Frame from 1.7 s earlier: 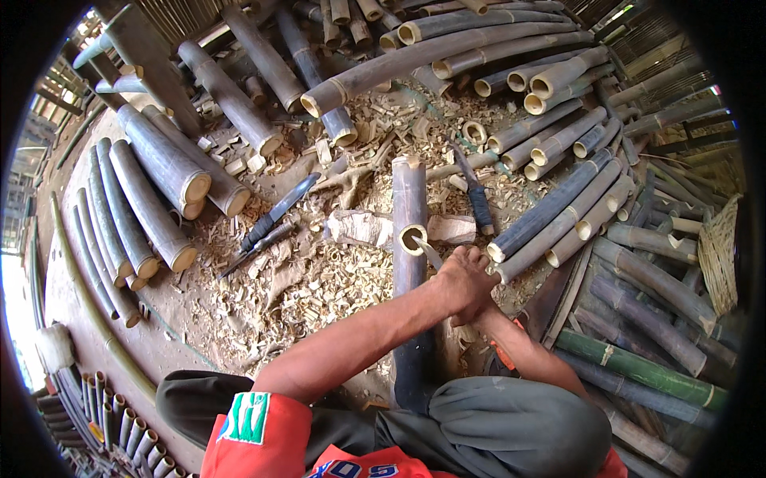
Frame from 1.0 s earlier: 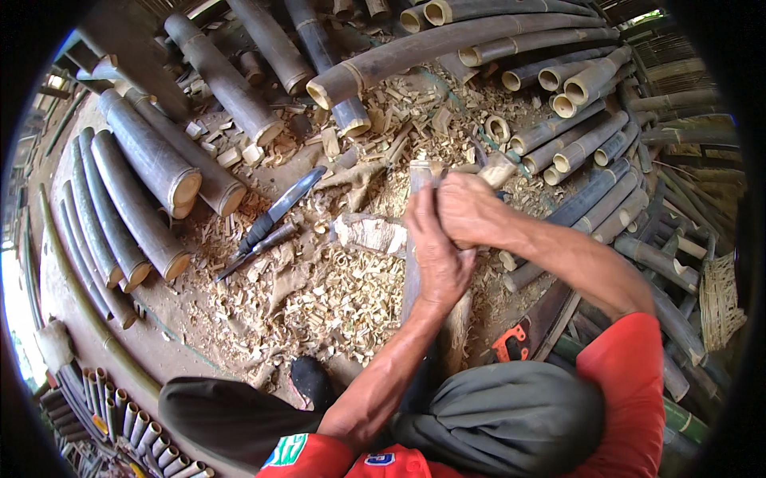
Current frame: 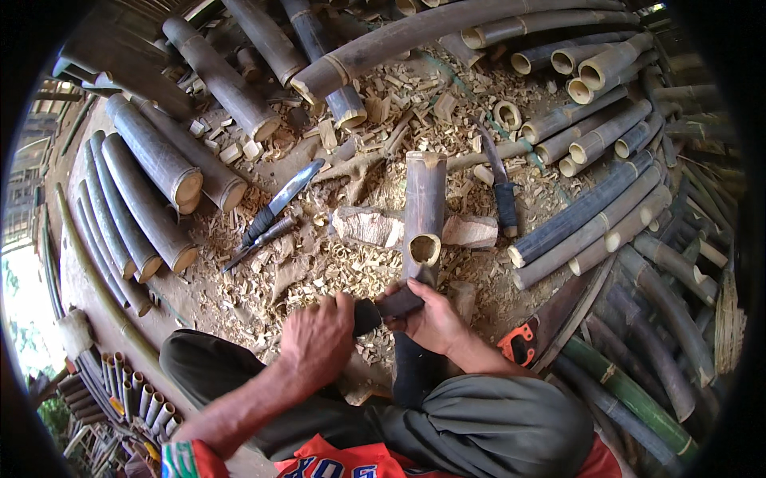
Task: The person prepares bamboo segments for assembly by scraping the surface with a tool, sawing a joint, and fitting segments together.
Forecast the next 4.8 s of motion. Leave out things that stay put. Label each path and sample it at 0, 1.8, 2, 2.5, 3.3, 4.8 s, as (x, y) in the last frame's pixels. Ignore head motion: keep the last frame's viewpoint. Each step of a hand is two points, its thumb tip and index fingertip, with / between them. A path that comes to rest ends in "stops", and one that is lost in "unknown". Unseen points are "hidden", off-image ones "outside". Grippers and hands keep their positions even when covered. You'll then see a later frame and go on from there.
hooked carving knife with black-wrapped wooden handle: (376, 312) (428, 278) (409, 300) (386, 275) (389, 273) (374, 286)
left hand: (350, 331)/(341, 310) (388, 283)/(392, 270) (394, 330)/(376, 314) (360, 291)/(351, 281) (367, 286)/(361, 278) (363, 314)/(345, 296)
right hand: (416, 279)/(392, 288) (455, 259)/(441, 256) (436, 264)/(424, 268) (416, 255)/(404, 252) (413, 257)/(404, 255) (406, 259)/(394, 262)

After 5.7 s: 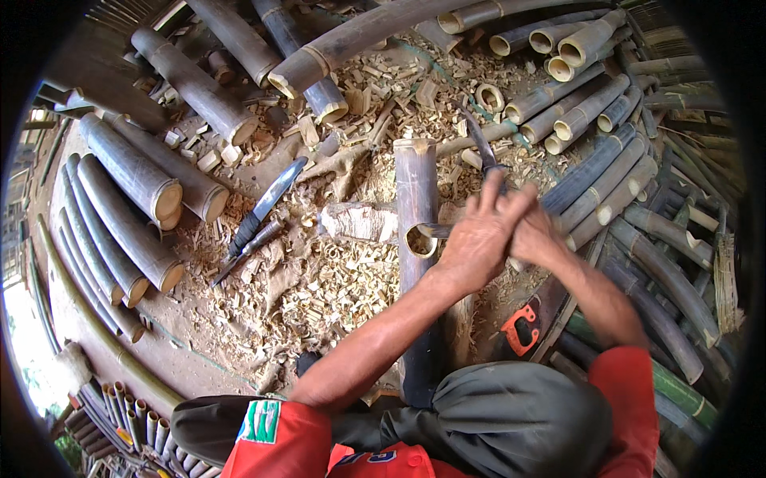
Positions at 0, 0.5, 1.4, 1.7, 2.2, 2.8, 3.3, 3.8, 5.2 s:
hooked carving knife with black-wrapped wooden handle: (482, 237) (479, 247) (484, 257) (459, 308) (450, 302) (426, 311) (381, 299) (439, 314) (471, 233)
left hand: (489, 247)/(523, 188) (488, 270)/(519, 231) (497, 276)/(511, 194) (455, 309)/(488, 266) (450, 308)/(474, 288) (418, 355)/(404, 283) (348, 322)/(341, 302) (457, 345)/(423, 331) (483, 227)/(503, 160)
right hand: (486, 233)/(489, 216) (480, 222)/(484, 212) (487, 271)/(473, 246) (453, 303)/(446, 274) (437, 294)/(437, 269) (437, 272)/(415, 277) (410, 273)/(388, 280) (430, 271)/(431, 283) (476, 220)/(472, 195)

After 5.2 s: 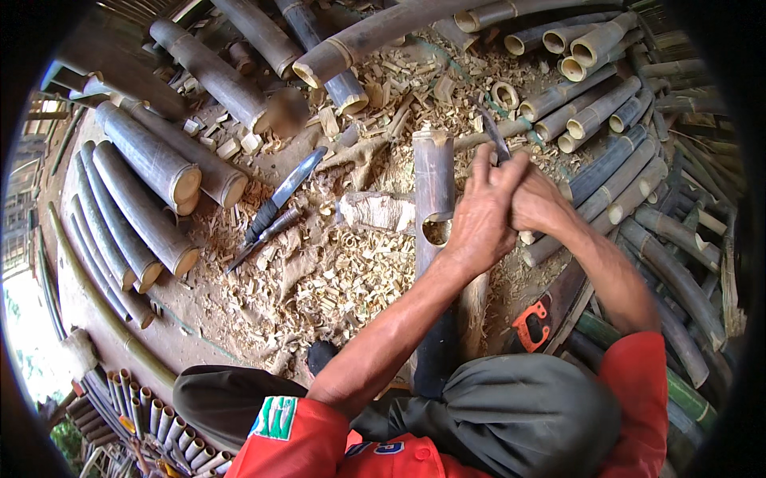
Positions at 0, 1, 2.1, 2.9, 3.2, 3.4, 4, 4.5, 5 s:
hooked carving knife with black-wrapped wooden handle: (486, 225) (450, 301) (497, 274) (497, 274) (497, 274) (497, 274) (497, 274) (497, 274) (498, 308)
long dark blue-grey bamboo tube: (592, 179) (592, 179) (594, 180) (560, 235) (614, 328) (606, 320) (600, 280) (524, 166) (249, 216)
left hand: (498, 219)/(519, 153) (382, 255)/(366, 171) (285, 265)/(282, 241) (539, 216)/(587, 207) (606, 343)/(647, 315) (611, 353)/(659, 311) (592, 314)/(634, 253) (559, 195)/(512, 99) (276, 230)/(234, 204)
right hand: (491, 213)/(488, 188) (442, 268)/(437, 273) (533, 192)/(569, 199) (595, 361)/(597, 312) (495, 291)/(516, 247) (466, 269)/(491, 222) (479, 263)/(499, 230) (497, 291)/(512, 269) (498, 313)/(500, 275)

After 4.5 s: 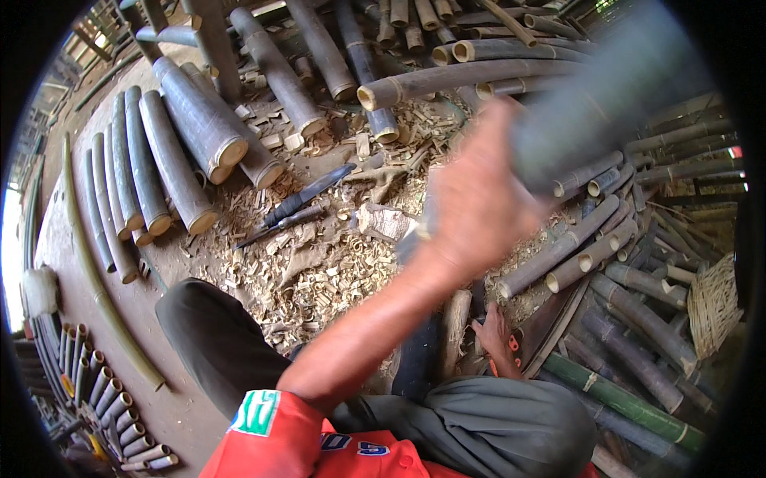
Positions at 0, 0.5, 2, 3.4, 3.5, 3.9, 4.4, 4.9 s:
hooked carving knife with black-wrapped wooden handle: (478, 301) (479, 325) (410, 275) (482, 281) (479, 288) (482, 256) (478, 250) (473, 302)
long dark blue-grey bamboo tube: (515, 173) (286, 195) (306, 203) stops
left hand: (536, 190)/(512, 129) (302, 216)/(274, 182) (373, 281)/(372, 267) (478, 327)/(489, 309) (494, 296)/(519, 276) (494, 255)/(518, 215) (495, 252)/(490, 192) (471, 309)/(505, 269)
right hand: (474, 325)/(489, 306) (479, 326)/(482, 299) (422, 269)/(403, 269) (467, 275)/(463, 278) (469, 279)/(472, 274) (487, 247)/(492, 228) (485, 251)/(481, 238) (461, 317)/(455, 287)

